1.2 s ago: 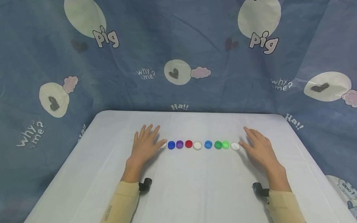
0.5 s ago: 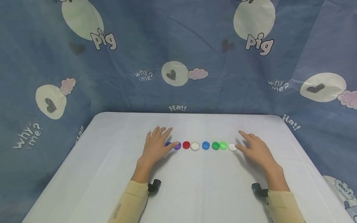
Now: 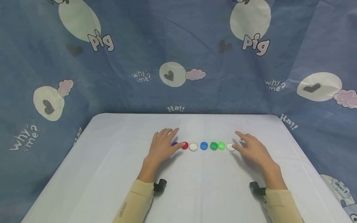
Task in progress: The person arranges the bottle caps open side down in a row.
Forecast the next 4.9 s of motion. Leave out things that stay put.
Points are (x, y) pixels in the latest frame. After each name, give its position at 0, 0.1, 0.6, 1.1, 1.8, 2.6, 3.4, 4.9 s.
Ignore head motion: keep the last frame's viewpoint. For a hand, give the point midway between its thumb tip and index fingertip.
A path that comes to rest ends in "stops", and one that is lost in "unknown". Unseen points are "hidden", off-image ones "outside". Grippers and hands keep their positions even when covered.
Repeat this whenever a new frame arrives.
left hand: (176, 135) (178, 136) (186, 136) (198, 138) (212, 141) (220, 142) (223, 145) (224, 141)
right hand: (229, 138) (229, 139) (228, 140) (227, 141) (226, 143) (227, 144) (227, 146) (228, 143)

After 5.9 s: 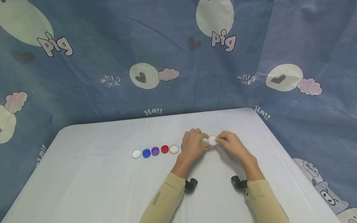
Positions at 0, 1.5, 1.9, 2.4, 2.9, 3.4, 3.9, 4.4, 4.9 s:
left hand: (204, 140) (204, 141) (204, 142) (203, 143) (203, 143) (200, 143) (194, 145) (195, 143) (195, 142)
right hand: (210, 140) (207, 141) (206, 141) (208, 143) (208, 142) (205, 141) (198, 144) stops

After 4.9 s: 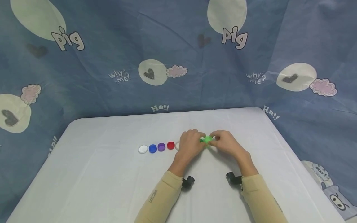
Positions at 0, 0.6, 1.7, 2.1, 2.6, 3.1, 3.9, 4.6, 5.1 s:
left hand: (201, 140) (200, 138) (201, 137) (200, 137) (200, 137) (200, 138) (201, 141) (196, 142) (191, 142)
right hand: (203, 139) (203, 137) (205, 137) (204, 139) (203, 137) (204, 138) (204, 140) (201, 139) (195, 142)

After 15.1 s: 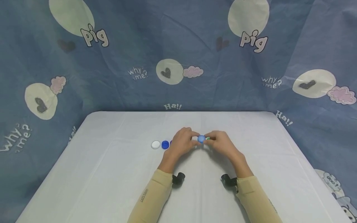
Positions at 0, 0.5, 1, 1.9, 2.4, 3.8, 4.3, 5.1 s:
left hand: (195, 139) (194, 138) (194, 140) (194, 142) (194, 142) (184, 143) (184, 140) (185, 138)
right hand: (197, 139) (198, 139) (198, 141) (198, 142) (198, 140) (188, 143) (187, 140) (188, 137)

